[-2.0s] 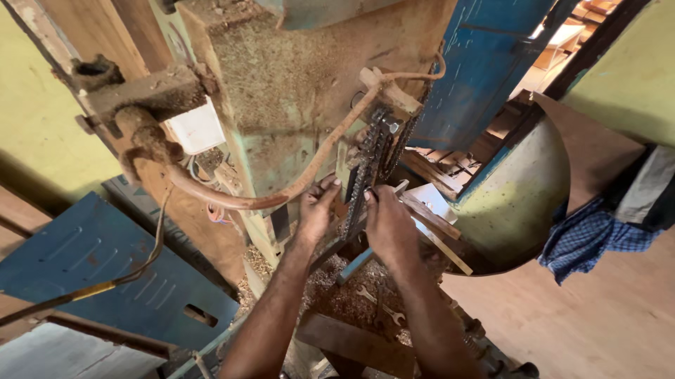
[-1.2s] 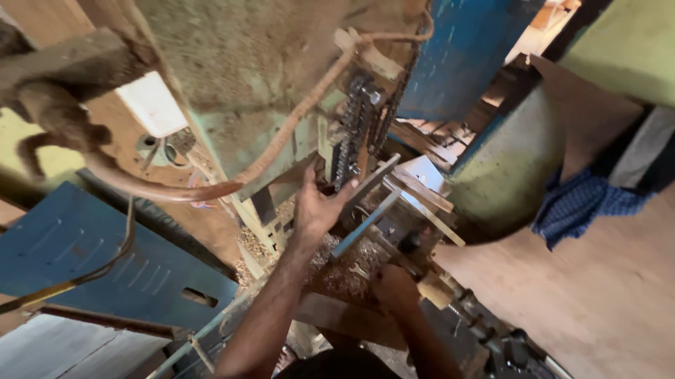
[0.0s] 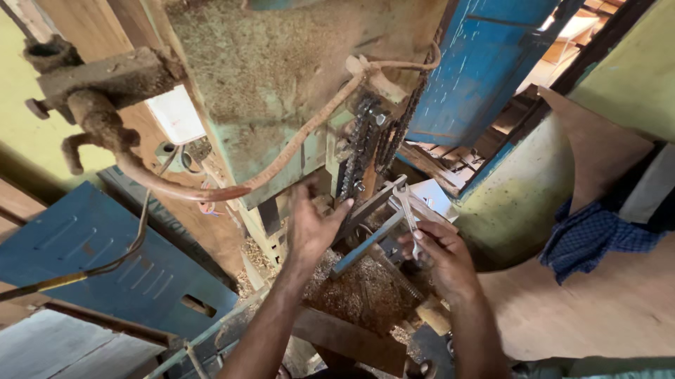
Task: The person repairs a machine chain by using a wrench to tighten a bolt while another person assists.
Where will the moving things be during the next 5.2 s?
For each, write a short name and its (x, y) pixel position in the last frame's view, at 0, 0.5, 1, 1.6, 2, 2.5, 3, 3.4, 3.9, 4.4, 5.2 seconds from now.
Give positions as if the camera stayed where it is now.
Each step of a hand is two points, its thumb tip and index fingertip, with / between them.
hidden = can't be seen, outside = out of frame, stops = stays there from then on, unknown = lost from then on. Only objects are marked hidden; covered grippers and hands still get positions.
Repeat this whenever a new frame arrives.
silver open-ended wrench: (410, 221) (393, 229) (392, 278) (376, 290) (377, 290) (377, 291) hidden hidden hidden hidden hidden
brown wooden block: (348, 340) (348, 340) (348, 340) (352, 337) (352, 350) (352, 356) (352, 340) (352, 340) (352, 340) (352, 340) hidden
left hand: (346, 204)/(314, 180) (345, 223)/(340, 208) (321, 245)/(317, 238) (304, 334)/(318, 299) (317, 365)/(324, 324) (312, 369)/(322, 328) (311, 346)/(323, 308) (324, 291)/(322, 251) (328, 289)/(327, 263) (325, 304)/(317, 282) (300, 370)/(273, 360)
right hand: (419, 236)/(411, 228) (408, 235)/(402, 226) (394, 303)/(396, 301) (375, 309)/(378, 307) (367, 283)/(373, 285) (346, 318)/(337, 310) (371, 280)/(365, 266) (368, 284)/(369, 265) (376, 289)/(379, 283) (360, 307)/(371, 291) (348, 255)/(338, 263)

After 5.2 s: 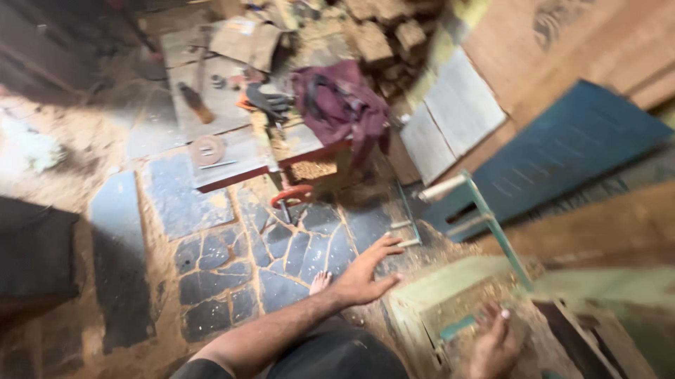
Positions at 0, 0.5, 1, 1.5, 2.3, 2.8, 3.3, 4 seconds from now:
brown wooden block: hidden hidden (389, 267) (432, 296) (425, 255) (415, 251) (426, 264) (471, 327)
left hand: (397, 277)/(401, 251) (261, 275)/(243, 266) (338, 261)/(340, 242) (427, 248)/(432, 234) (389, 192)/(402, 180) (409, 190)/(427, 185) (448, 235)/(467, 240) (465, 213)/(474, 202)
right hand: (508, 315)/(492, 303) (349, 278)/(356, 275) (429, 298)/(430, 286) (405, 329)/(444, 335) (388, 277)/(405, 290) (379, 253)/(393, 265) (399, 285)/(438, 311) (429, 325)/(454, 360)

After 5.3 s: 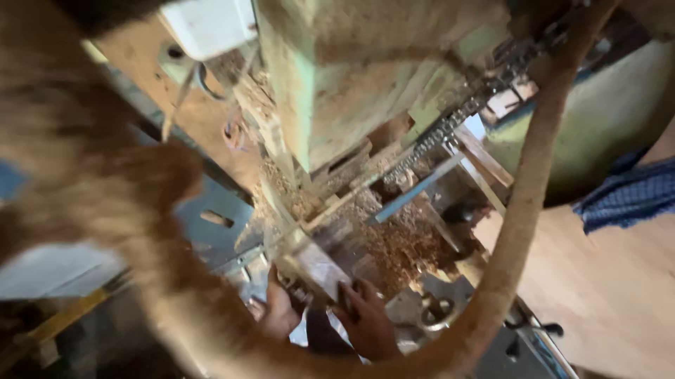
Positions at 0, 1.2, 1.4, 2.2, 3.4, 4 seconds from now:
silver open-ended wrench: hidden (397, 274) (409, 267) (500, 221) (480, 139) (460, 165)
brown wooden block: (320, 274) (401, 286) stops
left hand: (280, 266)/(301, 267) (380, 193)/(372, 168) (384, 186)/(376, 159) (431, 159)/(413, 141) (434, 164)/(412, 155) (432, 164)/(413, 153)
right hand: (337, 304)/(345, 282) (420, 291)/(405, 268) (396, 275)/(395, 256) (517, 211)/(481, 197) (479, 148)/(468, 135) (467, 175)/(454, 169)

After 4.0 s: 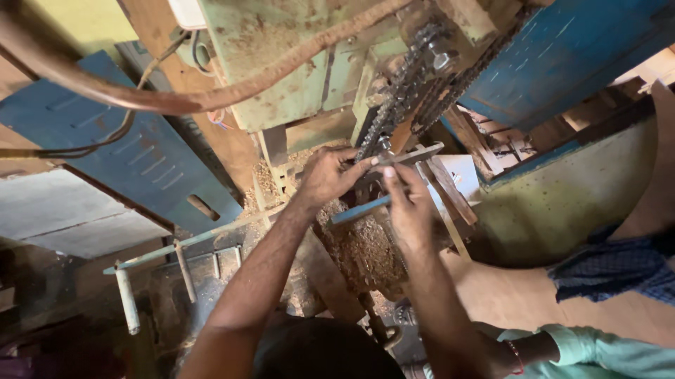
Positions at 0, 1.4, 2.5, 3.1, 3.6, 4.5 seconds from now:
silver open-ended wrench: (388, 163) (420, 143) (411, 144) (361, 165) (379, 125) (335, 249)
right hand: (391, 173)/(383, 166) (443, 146)/(440, 134) (412, 149)/(419, 141) (335, 167)/(319, 171) (376, 136)/(372, 125) (346, 263)/(348, 254)

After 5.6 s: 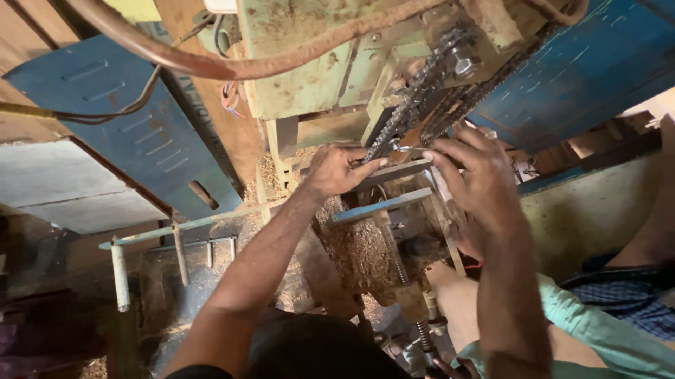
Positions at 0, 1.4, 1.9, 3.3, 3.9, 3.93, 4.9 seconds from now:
silver open-ended wrench: (420, 148) hidden (408, 151) hidden (403, 163) (405, 163) (397, 149)
right hand: (431, 159)/(435, 146) (410, 156)/(419, 140) (407, 159)/(407, 157) (416, 144)/(421, 138) (406, 172)/(393, 165) (407, 172)/(394, 166) (432, 178)/(415, 144)

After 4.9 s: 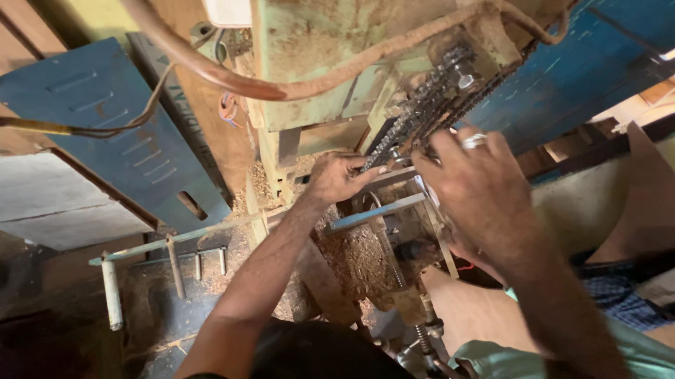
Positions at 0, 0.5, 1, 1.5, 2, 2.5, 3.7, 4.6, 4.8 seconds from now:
silver open-ended wrench: (407, 158) (409, 160) (410, 161) (427, 170) (421, 161) (415, 152) (416, 147) (403, 167) (401, 170)
left hand: (383, 173)/(371, 161) (376, 173)/(360, 174) (384, 176)/(375, 165) (382, 172)/(370, 161) (384, 176)/(370, 165) (382, 174)/(370, 164) (385, 174)/(372, 164) (382, 173)/(371, 164) (378, 174)/(367, 163)
right hand: (440, 186)/(424, 153) (394, 175)/(391, 156) (410, 167)/(410, 158) (437, 182)/(440, 171) (446, 154)/(430, 143) (425, 159)/(421, 153) (461, 156)/(429, 138) (403, 173)/(400, 162) (402, 184)/(397, 179)

